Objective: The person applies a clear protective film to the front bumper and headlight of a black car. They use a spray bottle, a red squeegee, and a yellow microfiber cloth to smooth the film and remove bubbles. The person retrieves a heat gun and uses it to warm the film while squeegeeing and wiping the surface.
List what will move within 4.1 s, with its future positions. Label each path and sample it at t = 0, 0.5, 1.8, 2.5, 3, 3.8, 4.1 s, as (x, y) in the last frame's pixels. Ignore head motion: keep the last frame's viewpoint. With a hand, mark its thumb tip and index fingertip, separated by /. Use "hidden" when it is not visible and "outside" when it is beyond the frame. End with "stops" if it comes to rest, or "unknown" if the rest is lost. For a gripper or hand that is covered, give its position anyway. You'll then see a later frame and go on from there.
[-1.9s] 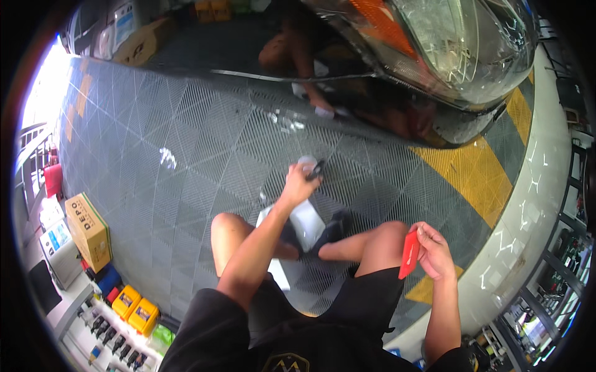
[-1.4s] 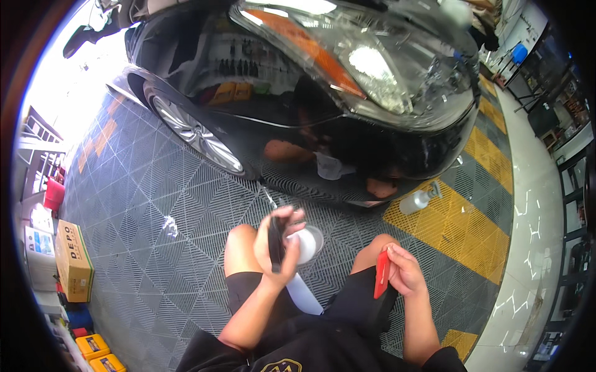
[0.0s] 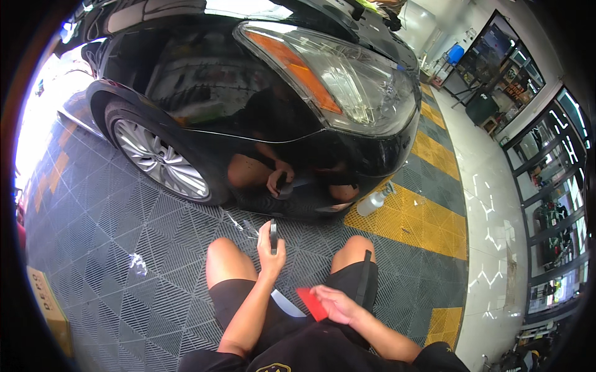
red squeegee: (312, 303) (391, 100) (328, 95) (374, 78) (356, 64) (301, 80) (334, 67)
spray bottle with black trigger: (273, 242) (270, 244) (266, 260) stops
left hand: (278, 239)/(273, 222) (281, 250)/(266, 228) (258, 168)/(197, 151) unknown
right hand: (321, 289)/(313, 292) (391, 103)/(391, 93) (327, 103)/(333, 91) (368, 82)/(371, 72) (354, 64)/(356, 58) (310, 92)/(316, 85) (336, 78)/(344, 69)

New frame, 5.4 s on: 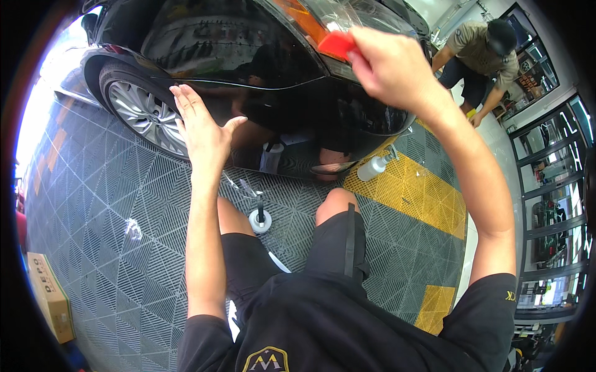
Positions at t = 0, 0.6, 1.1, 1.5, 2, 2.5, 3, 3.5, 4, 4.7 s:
red squeegee: (337, 46) (323, 46) (361, 29) (315, 41) (279, 19) (440, 253) (244, 276) stops
left hand: (240, 116)/(182, 84) (242, 115)/(181, 85) (243, 115)/(185, 83) (240, 114)/(180, 86) (216, 111)/(173, 85) (205, 114)/(159, 86) (196, 109)/(166, 81) (173, 121)/(151, 102) (211, 126)/(156, 91) (211, 130)/(154, 95)
right hand: (356, 56)/(359, 50) (325, 54)/(333, 48) (357, 33)/(362, 24) (326, 44)/(330, 32) (282, 50)/(292, 40) (430, 264)/(453, 252) (400, 202)/(401, 200) (406, 205)/(405, 207) stops

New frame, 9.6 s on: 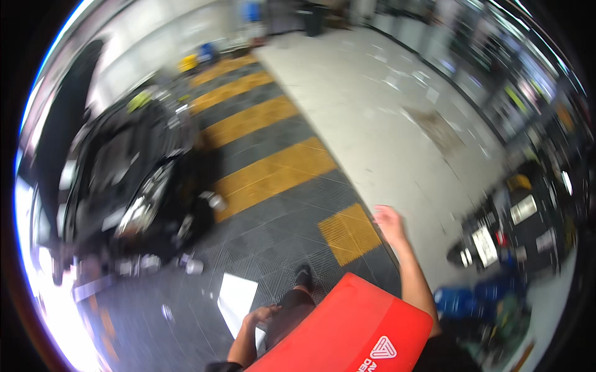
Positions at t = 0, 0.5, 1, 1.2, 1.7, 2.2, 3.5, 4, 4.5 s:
yellow microfiber cloth: (140, 100) (140, 100) (140, 100) (140, 100) (140, 100) (140, 100) (184, 89) (195, 108) (144, 177)
left hand: (279, 313)/(278, 308) (277, 212)/(278, 212) (307, 217)/(308, 232) (303, 184)/(307, 198) (265, 145)/(264, 153) (224, 130)/(226, 137) (210, 97)/(212, 109) (204, 121)/(201, 130) (228, 176)/(228, 191)
right hand: (387, 215)/(386, 210) (413, 284)/(411, 288) (384, 121)/(382, 122) (385, 123)/(384, 126) (320, 107)/(321, 109) (238, 79)/(238, 80) (193, 98)/(194, 101) (199, 117)/(193, 128) (160, 182)/(152, 185)

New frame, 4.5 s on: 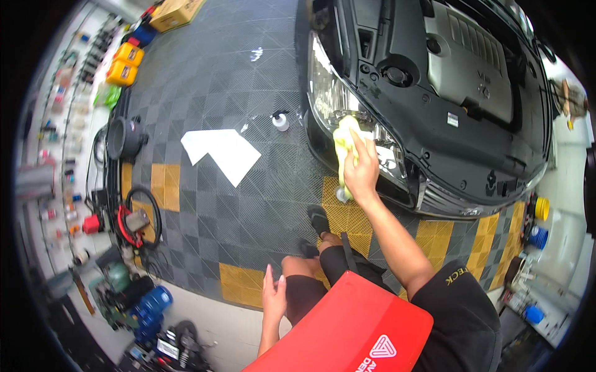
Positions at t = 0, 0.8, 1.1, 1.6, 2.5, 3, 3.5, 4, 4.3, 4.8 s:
red squeegee: (350, 333) (350, 333) (350, 333) (350, 333) (350, 333) (350, 333) (350, 333) (289, 331) (376, 156) (363, 154)
yellow microfiber cloth: (346, 144) (396, 194) (358, 125) (403, 215) (374, 199) (288, 116) (243, 165) (267, 199) (266, 204) (235, 189)
left hand: (285, 279)/(270, 265) (229, 259)/(225, 242) (245, 252)/(243, 237) (232, 257)/(231, 243) (232, 259)/(233, 248) (224, 261)/(223, 251) (241, 210)/(238, 193) (266, 208)/(262, 205) (263, 213)/(262, 205) (236, 199)/(234, 196)
right hand: (349, 154)/(349, 133) (397, 197)/(412, 195) (331, 128)/(334, 110) (401, 220)/(412, 215) (392, 203)/(406, 201) (305, 119)/(315, 108) (259, 167)/(266, 158) (272, 196)/(271, 183) (333, 144)/(334, 137) (329, 141)/(326, 129)

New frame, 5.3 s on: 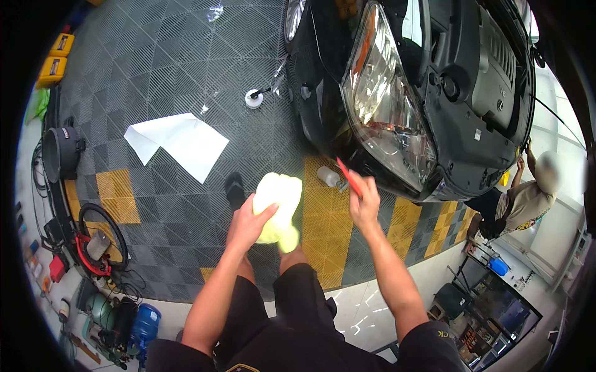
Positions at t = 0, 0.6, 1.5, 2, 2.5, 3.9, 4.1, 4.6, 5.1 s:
red squeegee: (349, 177) (373, 230) (367, 238) (369, 239) (345, 224) (313, 249) (292, 260) (358, 137) (351, 98)
yellow microfiber cloth: (278, 207) (344, 97) (336, 79) (319, 46) (358, 82) (351, 78) (333, 51) (228, 41) (177, 142)
left hand: (275, 207)/(266, 200) (368, 104)/(351, 91) (339, 66)/(328, 63) (317, 11)/(311, 14) (384, 67)/(371, 57) (376, 65)/(366, 58) (349, 28)/(343, 27) (222, 23)/(224, 25) (165, 121)/(168, 126)
right hand: (356, 187)/(353, 172) (372, 233)/(372, 229) (368, 237)/(367, 236) (369, 235)/(368, 235) (343, 216)/(346, 212) (315, 239)/(318, 234) (293, 240)/(297, 236) (348, 120)/(357, 120) (342, 87)/(351, 79)

